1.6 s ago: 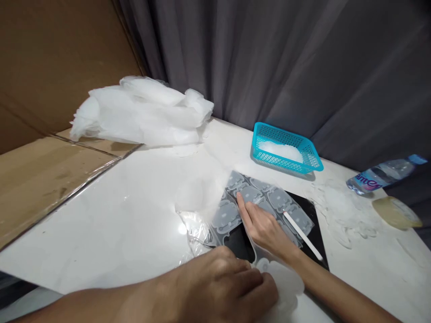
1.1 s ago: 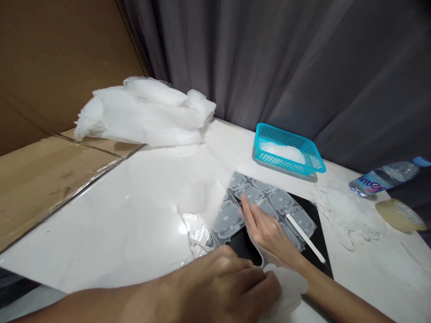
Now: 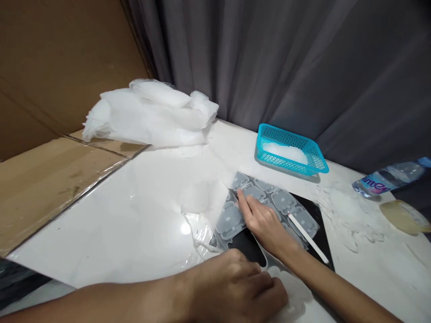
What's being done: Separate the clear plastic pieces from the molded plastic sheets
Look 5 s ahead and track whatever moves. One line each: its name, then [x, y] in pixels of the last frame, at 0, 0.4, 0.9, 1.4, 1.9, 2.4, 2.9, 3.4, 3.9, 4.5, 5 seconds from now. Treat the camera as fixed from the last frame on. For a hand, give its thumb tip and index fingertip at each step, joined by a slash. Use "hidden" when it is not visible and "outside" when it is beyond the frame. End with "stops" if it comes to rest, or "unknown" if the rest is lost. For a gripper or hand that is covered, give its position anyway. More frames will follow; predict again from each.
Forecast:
pink-handled thread snips: [234, 193] [234, 190] [230, 187] [229, 187] [223, 184] [223, 185] [217, 181] [216, 165] [286, 175] [300, 180] [304, 183]
clear molded plastic sheet with cutouts: [263, 262] [237, 217] [218, 218] [210, 218] [203, 217] [200, 220] [199, 221] [191, 227] [195, 215] [190, 188] [216, 213]
left hand: [284, 307]/[270, 297] [237, 208]/[232, 201] [219, 207]/[219, 199] [211, 197]/[212, 194] [210, 193]/[208, 188] [205, 192]/[205, 190] [206, 192]/[205, 190] [198, 193]/[195, 195] [198, 180]/[195, 188] [192, 158]/[188, 159] [234, 196]/[224, 202]
right hand: [251, 207]/[238, 191] [244, 206]/[235, 189] [244, 199]/[232, 184] [238, 198]/[232, 182] [225, 190]/[224, 179] [227, 193]/[226, 184] [219, 188]/[218, 179] [219, 171]/[220, 171] [293, 176]/[288, 179] [303, 182]/[299, 181] [292, 217]/[292, 210]

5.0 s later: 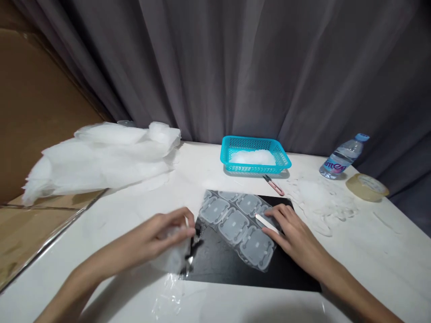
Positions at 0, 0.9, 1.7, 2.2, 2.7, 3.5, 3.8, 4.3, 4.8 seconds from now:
white pen-style craft knife: [272, 227] [290, 214] [271, 234] [218, 246] [274, 179] [303, 168] [320, 172] [295, 172] hidden
wide clear molded plastic sheet: [239, 224] [194, 174] [161, 161] stops
clear molded plastic sheet with cutouts: [174, 251] [180, 243] [180, 243] [188, 270] [233, 207] [255, 195] [275, 205] [251, 202] [290, 208]
left hand: [195, 226]/[191, 233] [176, 151]/[176, 161] [182, 224]/[181, 210] unknown
right hand: [266, 226]/[265, 218] [291, 212]/[288, 215] [260, 231]/[259, 230] [214, 245]/[203, 246] [259, 176]/[250, 185] [284, 196]/[270, 170] [323, 208]/[272, 170] [273, 181]/[286, 189] [420, 156]/[387, 196]

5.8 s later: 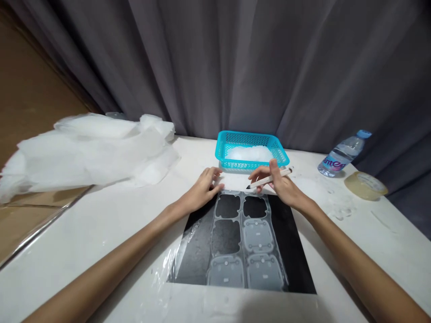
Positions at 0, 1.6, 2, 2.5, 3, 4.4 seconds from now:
white pen-style craft knife: [271, 178] [265, 205] [261, 213] [261, 215] [265, 229] [258, 246]
clear molded plastic sheet with cutouts: [244, 240] [242, 240] [242, 241] [242, 241] [242, 241] [237, 250]
left hand: [224, 184]/[224, 177] [248, 290]/[251, 278] [230, 237]/[233, 214] [230, 239]/[232, 216] [234, 240]/[232, 220] [232, 212]/[232, 218]
right hand: [269, 160]/[251, 181] [238, 208]/[238, 208] [237, 216]/[237, 216] [237, 217]/[236, 218] [243, 222]/[239, 225] [238, 223]/[232, 210]

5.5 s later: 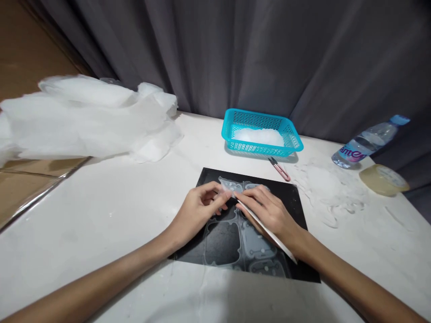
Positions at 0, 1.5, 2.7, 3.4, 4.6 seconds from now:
white pen-style craft knife: [265, 229] [259, 236] [275, 256] [283, 230] [255, 203]
clear rounded-square plastic piece: [230, 188] [226, 189] [238, 195] [239, 197] [223, 208]
left hand: [234, 193]/[230, 202] [234, 205]/[234, 208] [222, 205]/[233, 203] [223, 207]/[233, 207] [230, 195]/[229, 193]
right hand: [242, 208]/[234, 196] [242, 211]/[235, 199] [251, 224]/[240, 214] [257, 199]/[254, 193] [236, 192]/[236, 196]

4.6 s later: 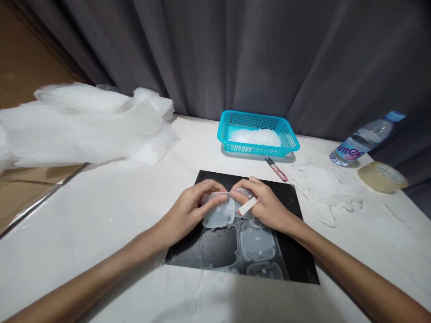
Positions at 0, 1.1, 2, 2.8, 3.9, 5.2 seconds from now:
pink-handled thread snips: [277, 170] [277, 170] [277, 170] [277, 165] [229, 205] [218, 211]
white pen-style craft knife: [248, 205] [242, 216] [258, 188] [242, 191] stops
clear molded plastic sheet with cutouts: [240, 235] [237, 237] [230, 237] stops
clear rounded-square plastic piece: [219, 211] [208, 207] [213, 203] [219, 205] [218, 213] [216, 221]
left hand: [225, 197]/[225, 195] [226, 201]/[222, 201] [218, 189]/[217, 194] [229, 206]/[214, 190] [224, 208]/[222, 209] [222, 224]/[220, 221]
right hand: [232, 195]/[232, 199] [228, 200]/[226, 203] [260, 194]/[263, 181] [284, 168]/[286, 170] [246, 210]/[234, 194] [248, 217]/[229, 202]

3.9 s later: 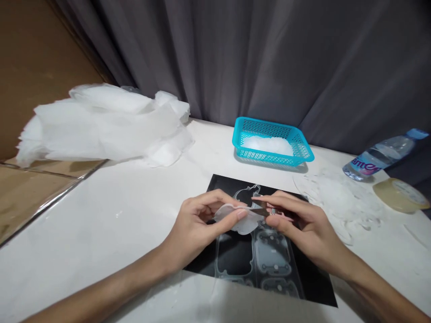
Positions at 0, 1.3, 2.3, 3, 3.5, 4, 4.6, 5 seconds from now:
pink-handled thread snips: [271, 212] [263, 217] [272, 210] [273, 215] [271, 222] [268, 222] stops
clear rounded-square plastic piece: [239, 218] [237, 225] [240, 225] [232, 219] [235, 219] [232, 225] [232, 230] [233, 231]
left hand: [245, 213]/[242, 214] [243, 229]/[243, 226] [243, 226]/[245, 227] [244, 225]/[247, 222] [242, 226]/[250, 229] [244, 229]/[251, 229] [244, 234]/[250, 231] [246, 238]/[250, 233]
right hand: [268, 217]/[254, 199] [269, 224]/[252, 208] [274, 216]/[261, 200] [276, 224]/[261, 205] [277, 229]/[262, 210] [277, 228]/[259, 210] [277, 228]/[258, 213] [276, 229]/[260, 215]

